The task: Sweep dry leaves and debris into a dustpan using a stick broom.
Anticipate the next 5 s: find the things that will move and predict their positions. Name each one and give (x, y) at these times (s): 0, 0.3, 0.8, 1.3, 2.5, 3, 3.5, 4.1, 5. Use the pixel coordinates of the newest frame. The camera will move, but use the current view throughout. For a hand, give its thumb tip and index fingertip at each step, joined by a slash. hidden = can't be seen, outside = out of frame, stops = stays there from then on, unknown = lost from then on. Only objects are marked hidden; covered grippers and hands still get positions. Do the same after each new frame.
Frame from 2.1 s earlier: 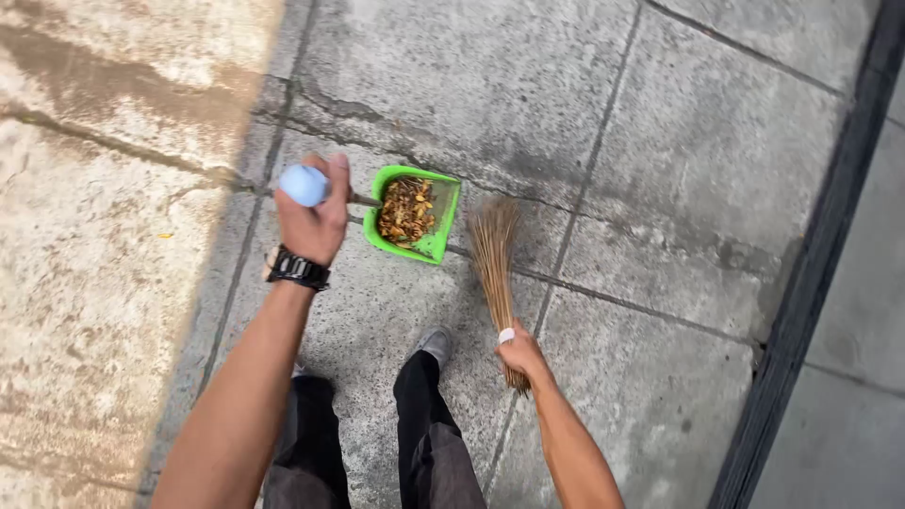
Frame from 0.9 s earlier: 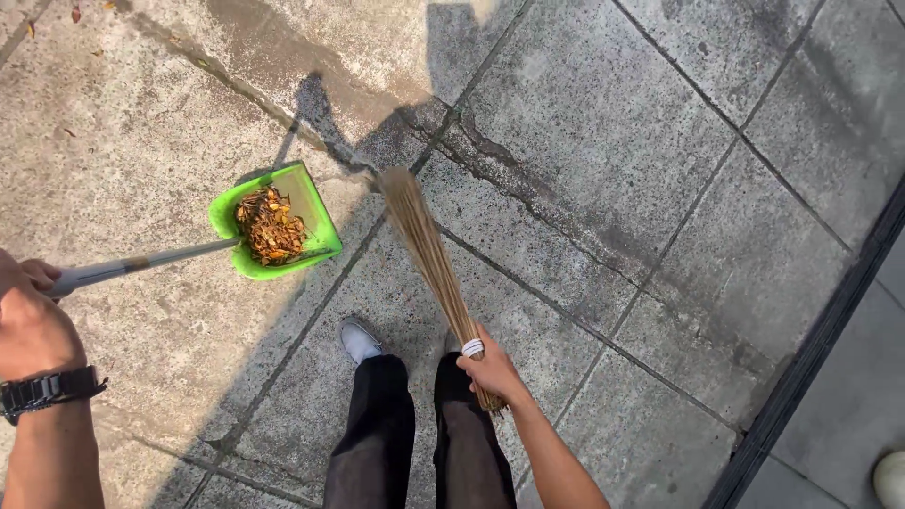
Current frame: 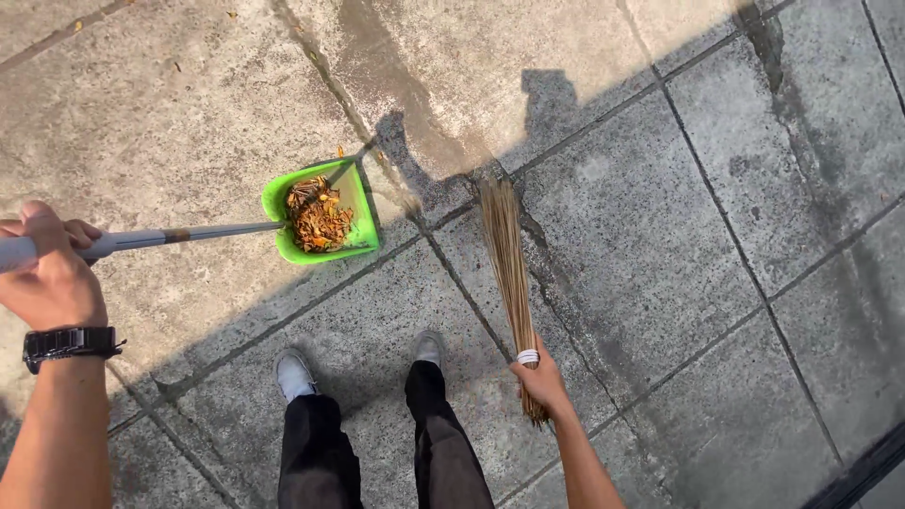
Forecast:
green long-handled dustpan: (317, 213) (237, 217) (118, 231) (60, 227) outside outside outside outside outside
brown stick broom: (515, 297) (441, 297) (376, 304) (269, 303) (373, 156) (389, 57) (208, 94) (239, 0) outside
pile of dry leaves: (318, 215) (235, 217) (113, 231) (52, 230) outside outside outside outside outside
left hand: (43, 229)/(53, 247) outside outside outside outside outside outside outside outside
right hand: (515, 366)/(532, 331) (424, 344)/(442, 320) (357, 370)/(387, 332) (274, 383)/(301, 332) (388, 207)/(407, 181) (395, 104)/(413, 82) (237, 138)/(255, 104) (257, 48)/(278, 26) (268, 9)/(277, 2)

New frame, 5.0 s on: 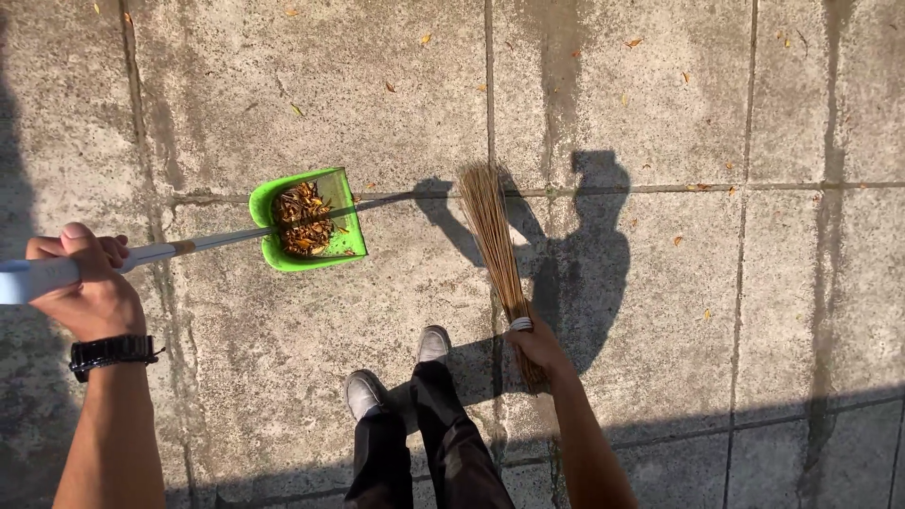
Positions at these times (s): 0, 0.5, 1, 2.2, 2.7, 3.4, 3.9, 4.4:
green long-handled dustpan: (305, 221) (298, 259) (303, 330) (102, 292) (120, 249) (10, 276) outside outside
brown stick broom: (505, 276) (429, 327) (437, 382) (345, 377) (367, 337) (294, 343) (153, 340) (294, 234)
pile of dry leaves: (301, 219) (295, 258) (303, 330) (102, 292) (120, 251) (8, 276) outside outside
left hand: (81, 244)/(91, 263) (77, 251)/(83, 279) (112, 333)/(114, 349) outside outside outside outside outside
right hand: (513, 330)/(516, 311) (452, 406)/(467, 352) (438, 453)/(464, 413) (328, 432)/(362, 393) (350, 401)/(385, 362) (302, 416)/(324, 363) (164, 426)/(206, 364) (282, 298)/(312, 264)

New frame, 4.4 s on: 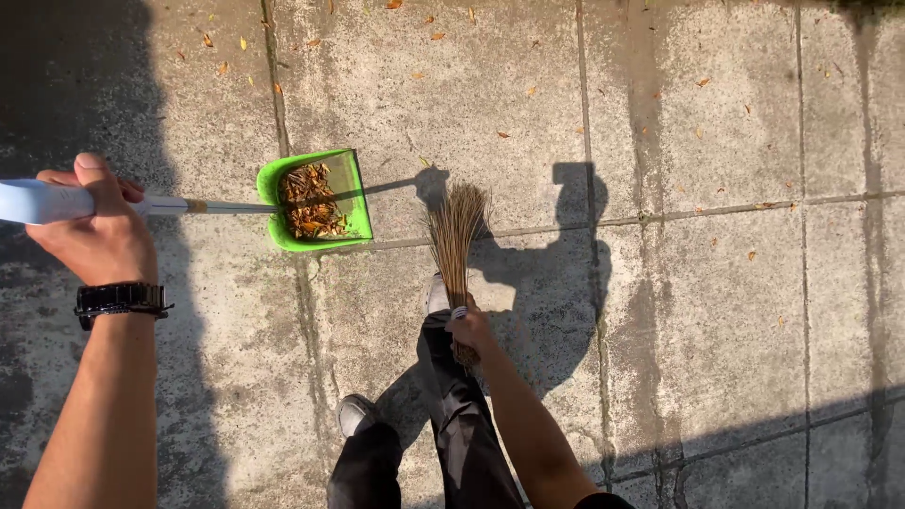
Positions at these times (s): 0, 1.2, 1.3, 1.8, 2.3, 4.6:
green long-handled dustpan: (312, 202) (442, 24) (454, 7) outside outside outside
brown stick broom: (454, 273) (585, 185) (621, 187) (564, 120) (554, 111) outside
pile of dry leaves: (310, 202) (441, 24) (453, 7) outside outside outside
left hand: (87, 173)/(106, 199) outside outside outside outside outside
right hand: (454, 333)/(469, 300) (574, 241)/(591, 220) (595, 225)/(611, 213) (587, 178)/(595, 153) (552, 155)/(564, 131) (602, 49)/(598, 12)

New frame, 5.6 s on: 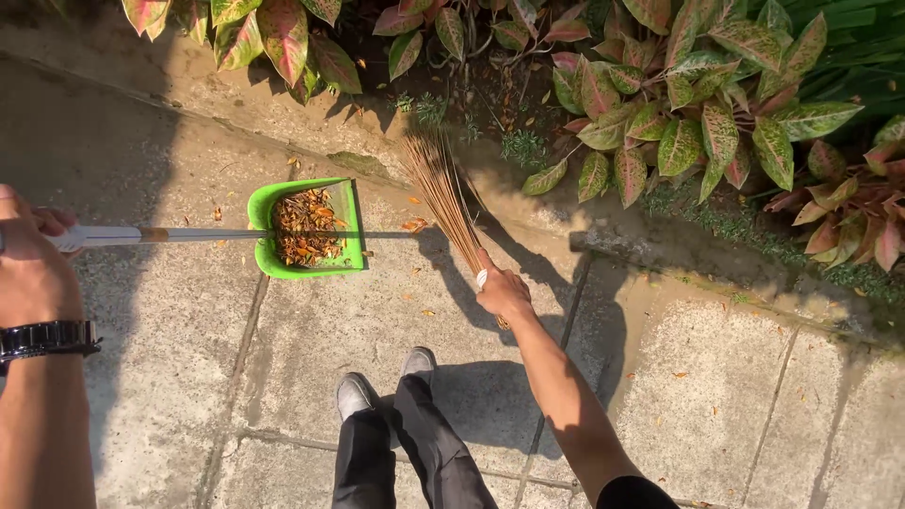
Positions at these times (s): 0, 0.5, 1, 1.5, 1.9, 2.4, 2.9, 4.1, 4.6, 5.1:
green long-handled dustpan: (304, 228) (279, 215) (285, 217) (289, 234) (270, 240) (223, 235) (179, 233) (131, 174) outside outside
brown stick broom: (458, 230) (418, 170) (450, 180) (490, 250) (502, 344) (350, 331) (377, 367) (346, 320) (246, 265) (330, 340)
pile of dry leaves: (307, 228) (277, 214) (285, 217) (288, 234) (270, 241) (224, 236) (179, 234) (131, 174) outside outside
left hand: (14, 210)/(48, 243) (43, 191)/(61, 231) (38, 190)/(50, 230) (42, 203)/(49, 238) outside/(14, 209) outside/(3, 147) (97, 200)/outside outside outside outside
right hand: (491, 298)/(487, 248) (450, 227)/(442, 181) (478, 257)/(474, 207) (495, 331)/(510, 283) (476, 394)/(496, 366) (345, 409)/(380, 363) (348, 404)/(364, 393) (333, 401)/(373, 354) (229, 324)/(266, 286) (286, 369)/(327, 353)

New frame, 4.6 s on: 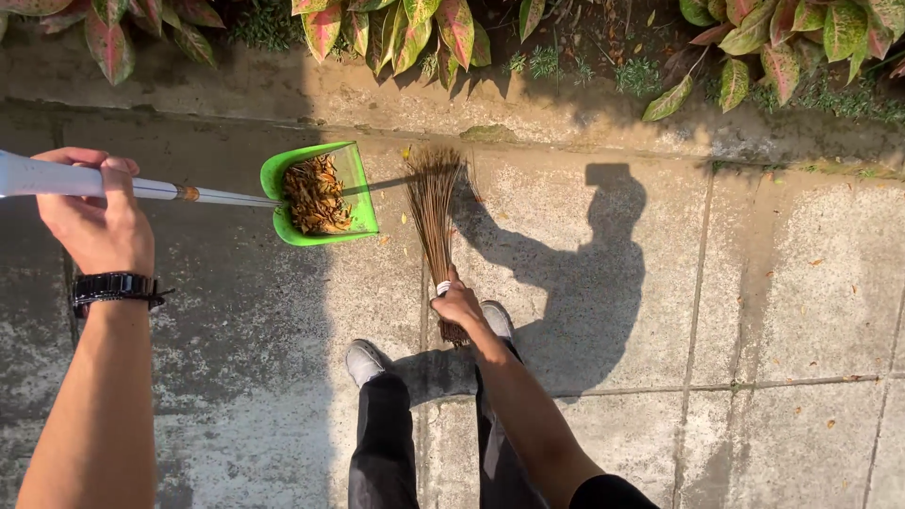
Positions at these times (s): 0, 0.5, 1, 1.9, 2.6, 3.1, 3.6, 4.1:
green long-handled dustpan: (317, 194) (300, 252) (332, 293) (271, 312) (177, 253) (141, 210) (126, 170) (84, 170)
brown stick broom: (440, 250) (524, 300) (505, 335) (468, 346) (410, 296) (426, 284) (301, 279) (277, 312)
pile of dry leaves: (315, 195) (298, 253) (332, 295) (271, 315) (175, 256) (137, 211) (124, 170) (84, 172)
left hand: (111, 181)/(97, 170) (97, 225)/(80, 222) (100, 277)/(88, 274) (60, 289)/(42, 285) outside outside outside outside
right hand: (444, 304)/(459, 265) (496, 333)/(521, 312) (497, 406)/(523, 365) (447, 396)/(475, 364) (395, 353)/(416, 330) (410, 342)/(441, 308) (320, 356)/(346, 303) (292, 383)/(321, 335)

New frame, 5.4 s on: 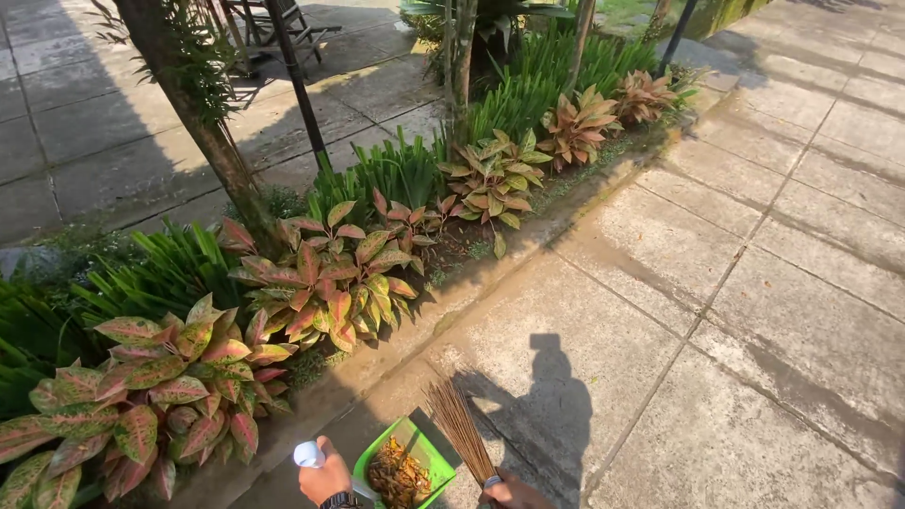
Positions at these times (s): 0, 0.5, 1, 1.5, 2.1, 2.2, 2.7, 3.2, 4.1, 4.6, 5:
green long-handled dustpan: (402, 468) (534, 454) (549, 482) (542, 426) (551, 357) (543, 355) (530, 353) (594, 332) (593, 255) (615, 231) (637, 230)
brown stick broom: hidden (597, 507) outside (649, 483) (665, 424) (659, 404) (568, 424) (670, 385) (674, 335) (672, 312) (656, 307)
pile of dry leaves: (397, 474) (533, 457) (547, 486) (540, 429) (550, 359) (542, 354) (530, 354) (591, 331) (591, 254) (614, 229) (638, 229)
left hand: (322, 436)/(321, 451) (417, 433)/(421, 449) (442, 444)/(445, 461) (468, 387)/(469, 401) (487, 339)/(485, 353) (484, 339)/(484, 352) (478, 347)/(478, 358) (531, 305)/(532, 316) (543, 229)/(542, 228) (569, 200)/(566, 204) (595, 201)/(593, 200)

